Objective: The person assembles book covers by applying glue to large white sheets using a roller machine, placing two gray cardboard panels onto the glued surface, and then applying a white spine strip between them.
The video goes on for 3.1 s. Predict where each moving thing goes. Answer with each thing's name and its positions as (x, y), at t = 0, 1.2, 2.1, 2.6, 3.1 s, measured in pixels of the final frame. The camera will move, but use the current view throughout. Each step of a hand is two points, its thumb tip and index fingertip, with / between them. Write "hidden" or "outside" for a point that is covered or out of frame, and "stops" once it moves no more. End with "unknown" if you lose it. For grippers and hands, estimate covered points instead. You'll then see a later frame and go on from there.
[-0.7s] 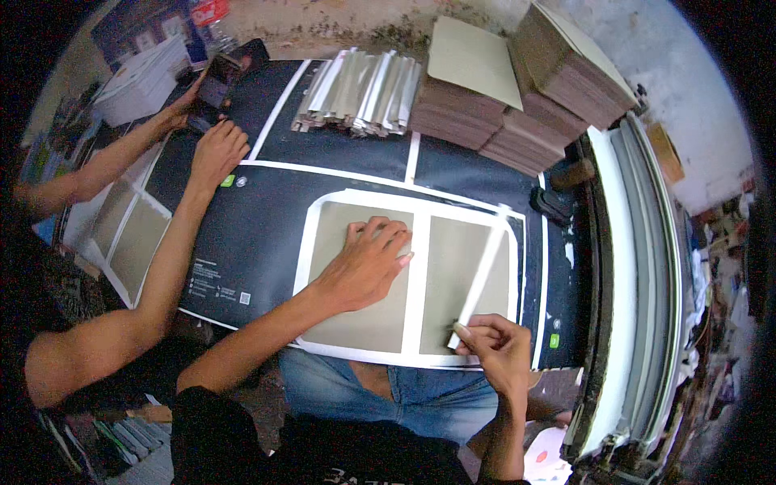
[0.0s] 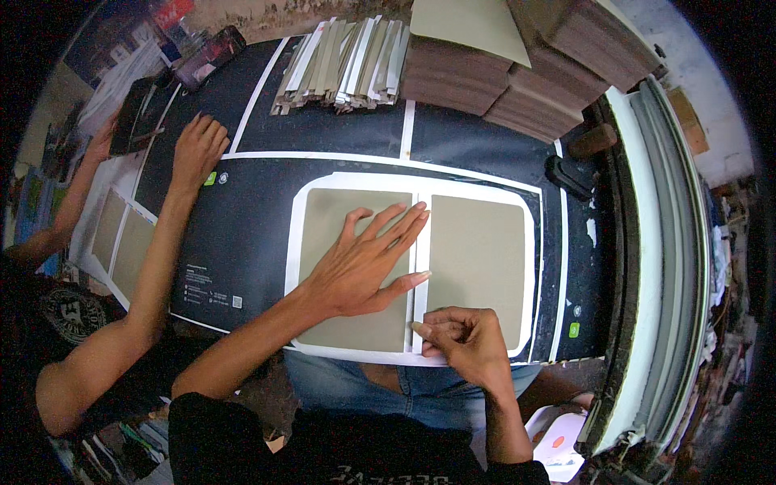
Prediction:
left hand: (421, 279)/(422, 214) (414, 284)/(425, 214) (422, 279)/(421, 215) (423, 282)/(423, 213) (439, 294)/(441, 218)
right hand: (420, 326)/(421, 325) (434, 322)/(440, 324) (423, 329)/(439, 320) (451, 282)/(467, 217) (464, 290)/(483, 206)

